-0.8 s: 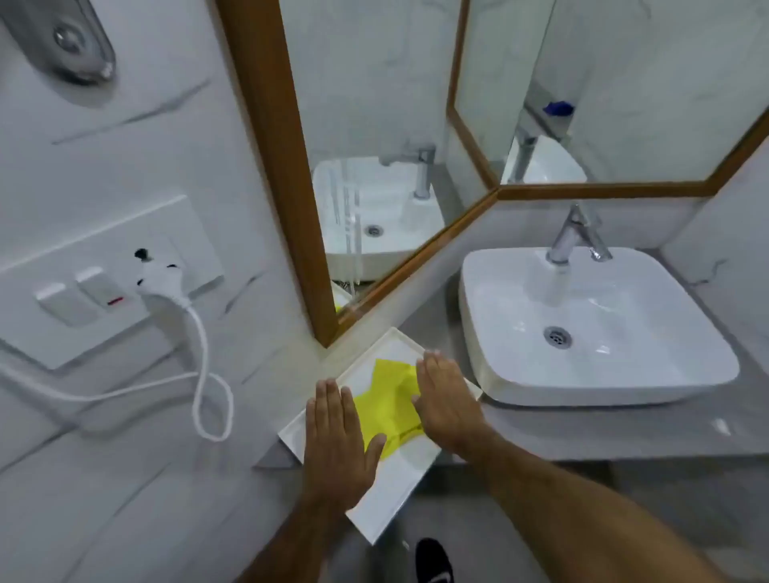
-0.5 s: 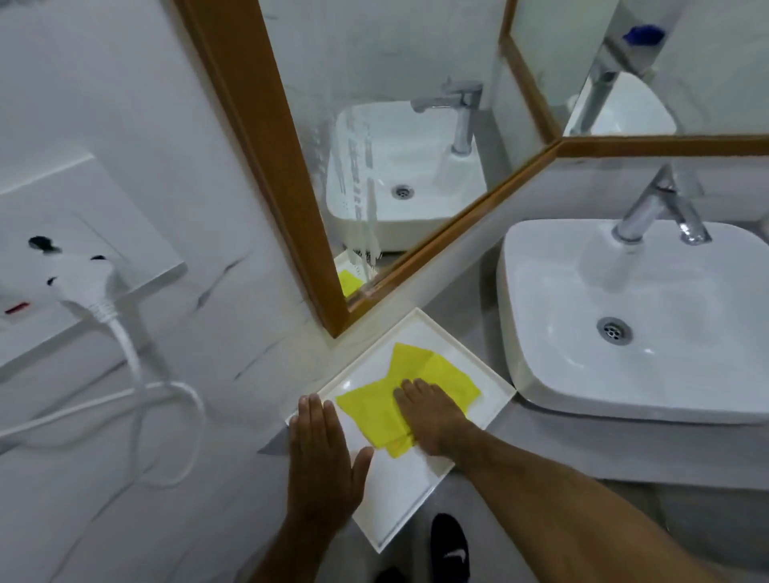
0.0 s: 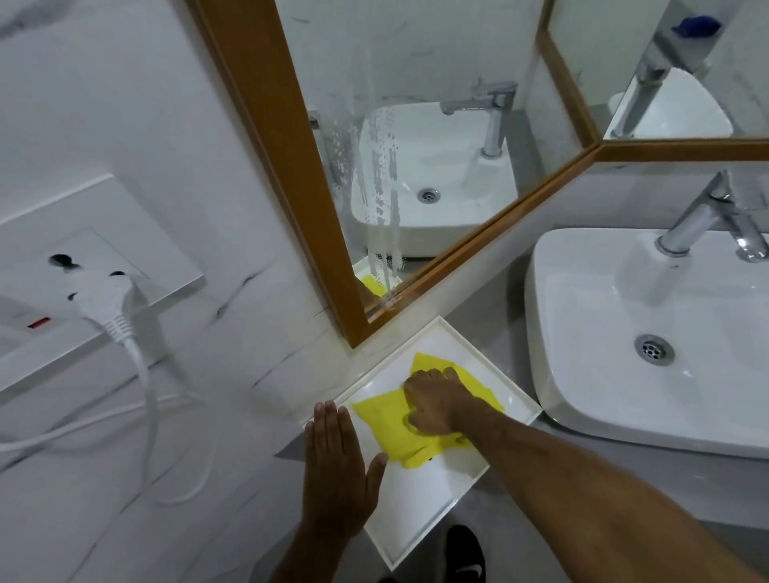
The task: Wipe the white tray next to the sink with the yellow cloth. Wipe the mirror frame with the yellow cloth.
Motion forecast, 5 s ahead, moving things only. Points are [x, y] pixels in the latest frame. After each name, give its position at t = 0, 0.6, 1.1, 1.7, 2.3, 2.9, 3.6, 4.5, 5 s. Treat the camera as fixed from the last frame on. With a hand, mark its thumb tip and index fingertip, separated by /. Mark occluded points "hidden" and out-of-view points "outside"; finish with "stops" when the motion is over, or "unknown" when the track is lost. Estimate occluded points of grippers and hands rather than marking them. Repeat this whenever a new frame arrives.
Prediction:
yellow cloth: [423, 411] [434, 446] [423, 439] [458, 400] hidden hidden hidden hidden hidden
left hand: [379, 446]/[339, 412] [369, 451]/[330, 415] [372, 451]/[336, 414] [407, 390]/[379, 325] unknown
right hand: [416, 423]/[415, 390] [436, 432]/[434, 420] [415, 445]/[416, 403] [441, 381]/[438, 376] unknown

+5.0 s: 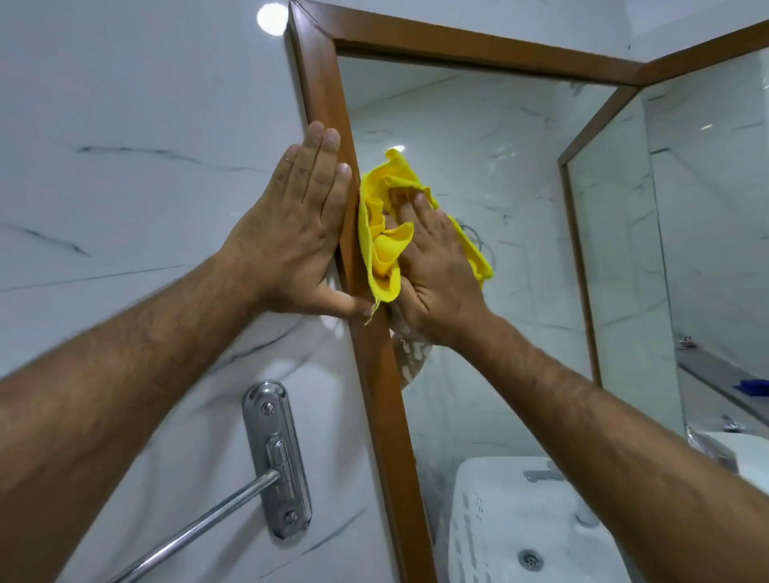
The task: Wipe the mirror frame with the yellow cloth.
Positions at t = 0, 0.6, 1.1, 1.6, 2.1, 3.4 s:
yellow cloth: [402, 228] [416, 283] [435, 411] [444, 517] [456, 572] outside
left hand: [383, 297]/[343, 159] [397, 404]/[360, 239] [395, 475]/[365, 299] [427, 564]/[390, 427] outside/[390, 481] outside
right hand: [388, 268]/[387, 207] [402, 328]/[395, 262] [431, 443]/[411, 382] [433, 544]/[426, 477] outside/[441, 528] outside

